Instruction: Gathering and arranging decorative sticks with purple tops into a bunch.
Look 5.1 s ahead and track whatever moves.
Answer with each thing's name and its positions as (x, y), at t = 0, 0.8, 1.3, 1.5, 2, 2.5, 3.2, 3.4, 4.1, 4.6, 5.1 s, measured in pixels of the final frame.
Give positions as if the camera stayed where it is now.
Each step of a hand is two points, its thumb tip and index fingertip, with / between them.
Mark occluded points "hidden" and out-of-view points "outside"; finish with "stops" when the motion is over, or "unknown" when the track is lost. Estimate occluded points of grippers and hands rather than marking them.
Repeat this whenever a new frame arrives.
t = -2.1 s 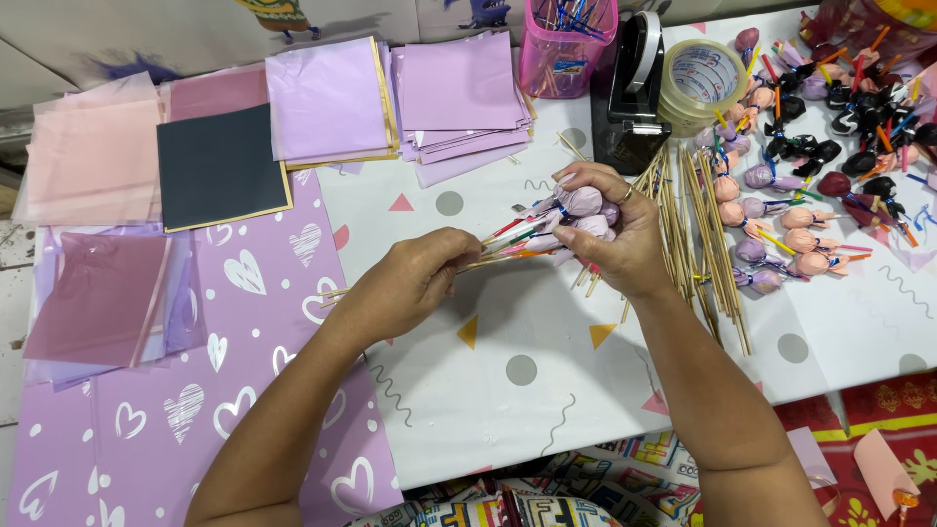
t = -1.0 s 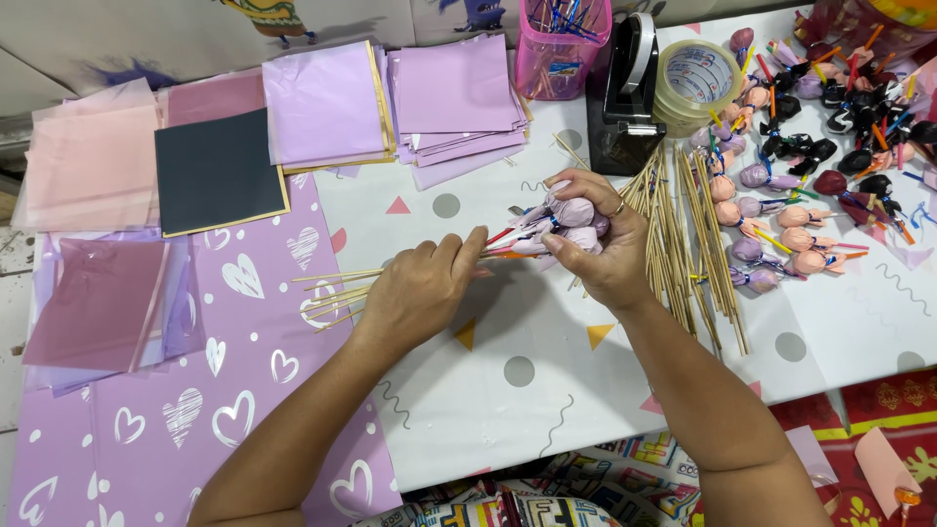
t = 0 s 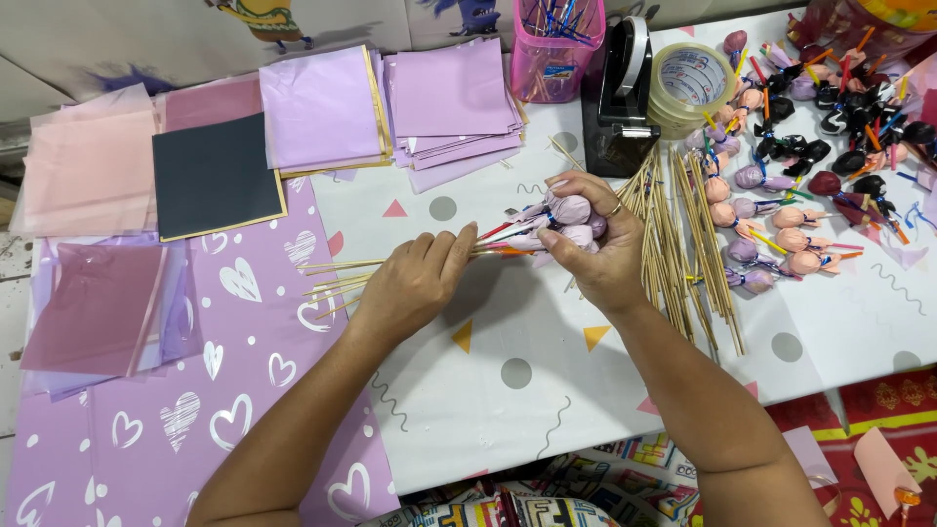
bunch of sticks with purple wrapped tops: (524, 231) (519, 234) (506, 234) (487, 228) (483, 226) (484, 223) (485, 229) (485, 228) (491, 229) (493, 227) (498, 233)
left hand: (463, 257)/(471, 228) (464, 250)/(455, 241) (455, 242)/(441, 241) (433, 235)/(426, 229) (430, 240)/(422, 234) (432, 237)/(424, 233) (430, 238)/(425, 234) (431, 239)/(425, 234) (436, 238)/(429, 236) (439, 239)/(430, 238) (444, 244)/(430, 236)
right hand: (541, 231)/(560, 195) (530, 233)/(551, 197) (514, 277)/(541, 185) (515, 306)/(556, 166) (527, 284)/(543, 194) (537, 269)/(547, 188) (543, 250)/(542, 194) (542, 250)/(542, 198) (555, 255)/(547, 191) (547, 259)/(549, 194) (541, 252)/(549, 198)

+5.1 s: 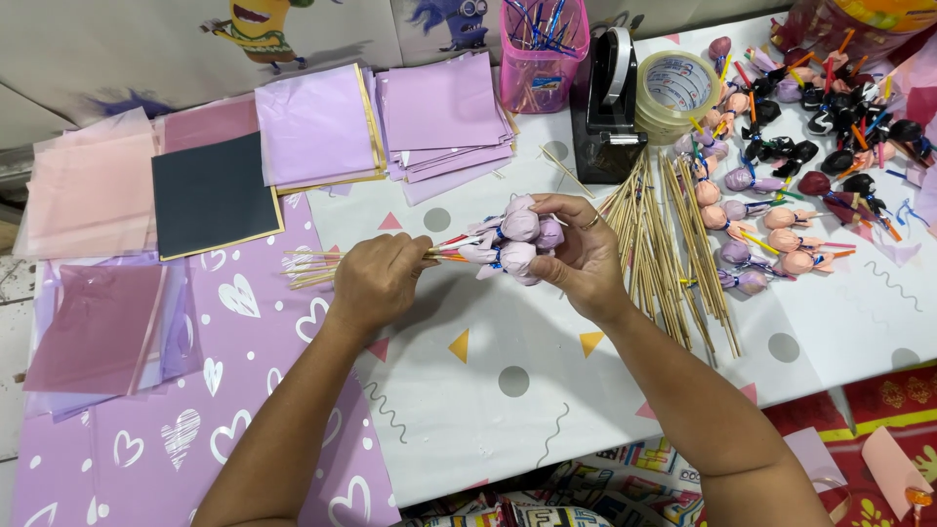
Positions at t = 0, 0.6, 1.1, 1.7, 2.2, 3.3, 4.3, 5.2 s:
bunch of sticks with purple wrapped tops: (490, 243) (488, 246) (486, 251) (484, 250) (477, 253) (504, 239) (518, 244) (504, 236)
left hand: (437, 255)/(424, 248) (435, 255)/(426, 248) (434, 258)/(426, 251) (434, 254)/(426, 252) (429, 256)/(420, 255) (453, 261)/(442, 261) (460, 272)/(454, 268) (448, 255)/(445, 254)
right hand: (532, 260)/(540, 207) (554, 235)/(535, 209) (549, 255)/(535, 223) (539, 259)/(537, 210) (550, 225)/(534, 203) (529, 251)/(542, 171) (533, 234)/(538, 203) (616, 162)/(601, 140)

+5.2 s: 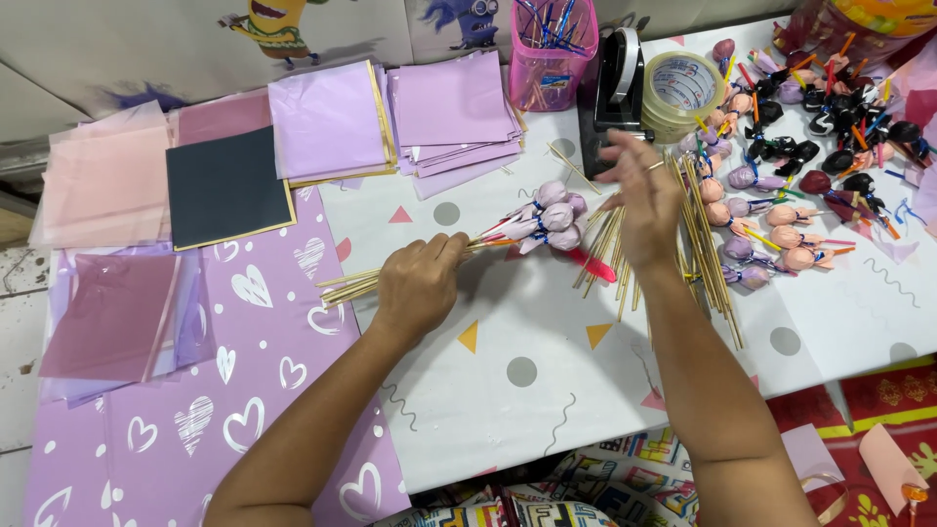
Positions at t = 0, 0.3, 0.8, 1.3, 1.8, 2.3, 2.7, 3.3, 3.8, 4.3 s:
bunch of sticks with purple wrapped tops: (515, 228) (509, 217) (505, 213) (505, 211) (506, 210) (498, 203) (497, 204) (499, 207) (503, 200) (518, 205)
left hand: (461, 245)/(457, 245) (450, 245)/(454, 239) (448, 245)/(450, 238) (451, 247)/(452, 239) (460, 252)/(457, 248) (457, 248)/(451, 244) (453, 248)/(450, 241) (460, 248)/(453, 216) (458, 245)/(461, 228) (467, 253)/(468, 249)
right hand: (626, 156)/(610, 135) (642, 125)/(649, 118) (636, 102)/(642, 107) (642, 155)/(644, 163) (614, 174)/(615, 184) (487, 259)/(490, 258) (471, 244)/(475, 248) (471, 237)/(479, 249) (482, 243)/(484, 240) (487, 239)/(484, 246)

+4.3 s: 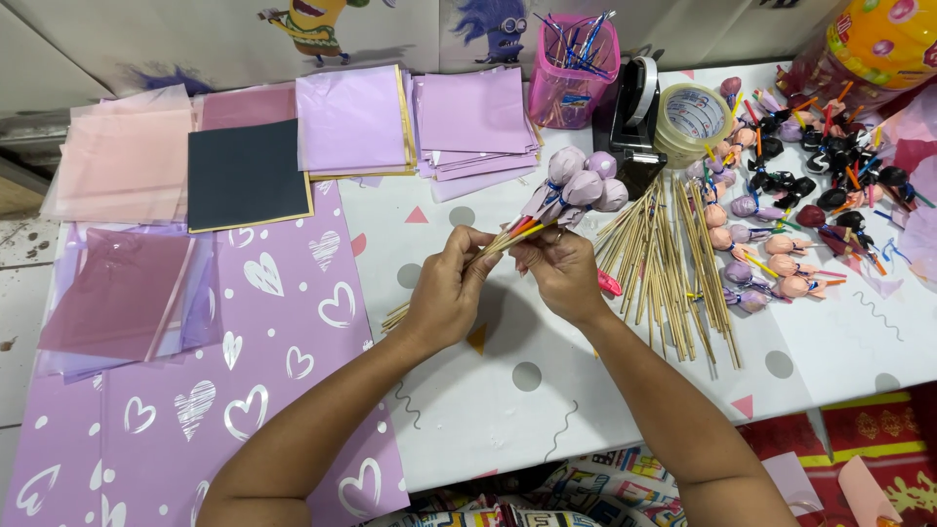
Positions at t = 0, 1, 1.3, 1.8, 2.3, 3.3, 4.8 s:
bunch of sticks with purple wrapped tops: (542, 212) (552, 218) (548, 228) (562, 263) (590, 196) (606, 179) (575, 160)
left hand: (489, 254)/(489, 250) (504, 263)/(507, 279) (507, 277)/(513, 295) (517, 297)/(521, 331) (527, 291)/(529, 283) (506, 270)/(519, 289) (484, 257)/(500, 273)
right hand: (508, 242)/(504, 249) (526, 254)/(516, 239) (527, 272)/(509, 253) (541, 308)/(521, 299) (566, 227)/(558, 233) (572, 215)/(579, 205) (646, 179)/(643, 188)

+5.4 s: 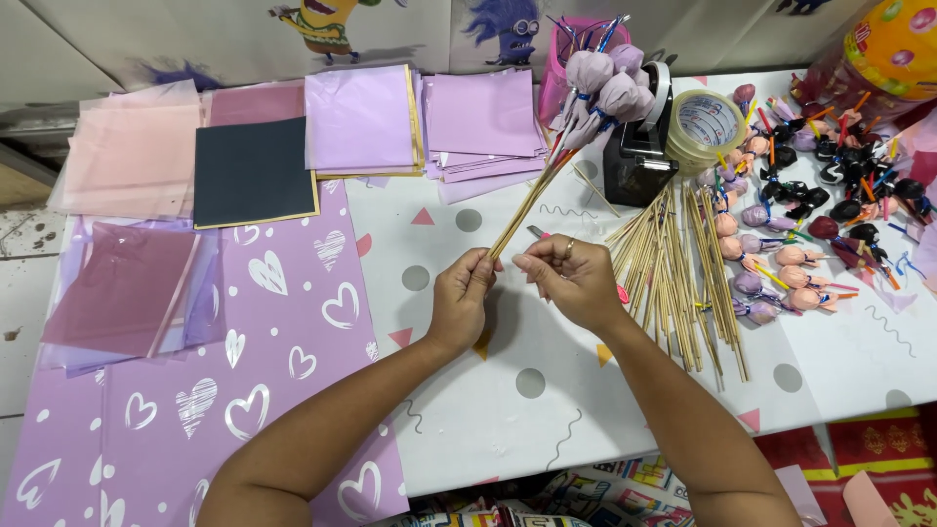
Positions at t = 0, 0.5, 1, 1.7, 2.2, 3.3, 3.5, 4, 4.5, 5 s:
bunch of sticks with purple wrapped tops: (564, 151) (603, 171) (585, 154) (615, 161) (629, 168) (641, 210) (644, 225) (544, 301) (482, 244) (481, 269)
left hand: (484, 257)/(499, 275) (501, 263)/(511, 275) (495, 258)/(515, 280) (521, 278)/(540, 308) (530, 289)/(521, 324) (504, 249)/(494, 290) (511, 254)/(478, 249) (549, 331)/(554, 241) (474, 257)/(492, 204) (466, 278)/(509, 233)
right hand: (521, 260)/(523, 263) (506, 244)/(522, 261) (527, 255)/(525, 258) (544, 271)/(529, 270) (546, 284)/(531, 261) (566, 232)/(556, 234) (564, 239)/(552, 241) (473, 350)/(476, 350) (556, 290)/(547, 219) (543, 280)/(524, 241)

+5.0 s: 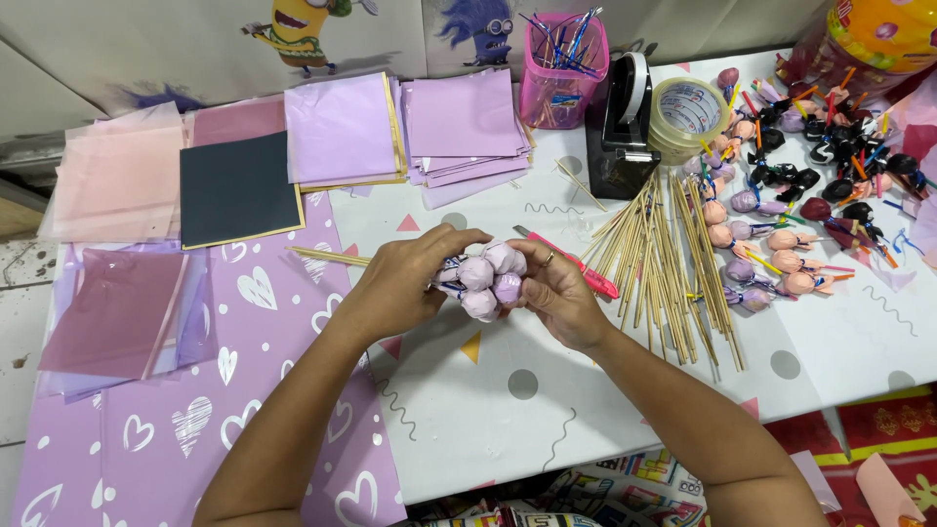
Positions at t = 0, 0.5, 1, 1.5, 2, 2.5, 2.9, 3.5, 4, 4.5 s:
bunch of sticks with purple wrapped tops: (461, 275) (465, 303) (465, 307) (469, 308) (465, 299) (466, 298) (466, 298) (469, 297) (475, 302) (476, 303)
left hand: (446, 286)/(484, 238) (446, 316)/(484, 273) (442, 318)/(479, 274) (447, 324)/(482, 279) (449, 316)/(479, 277) (453, 316)/(479, 277) (448, 313)/(480, 272) (451, 315)/(481, 269) (455, 319)/(479, 281) (460, 321)/(480, 284)
right hand: (525, 282)/(505, 244) (520, 276)/(475, 283) (507, 282)/(476, 302) (506, 286)/(473, 292) (523, 278)/(483, 279) (518, 279)/(481, 280) (519, 274)/(479, 279) (515, 271)/(479, 278) (504, 285)/(477, 285) (505, 287)/(482, 294)

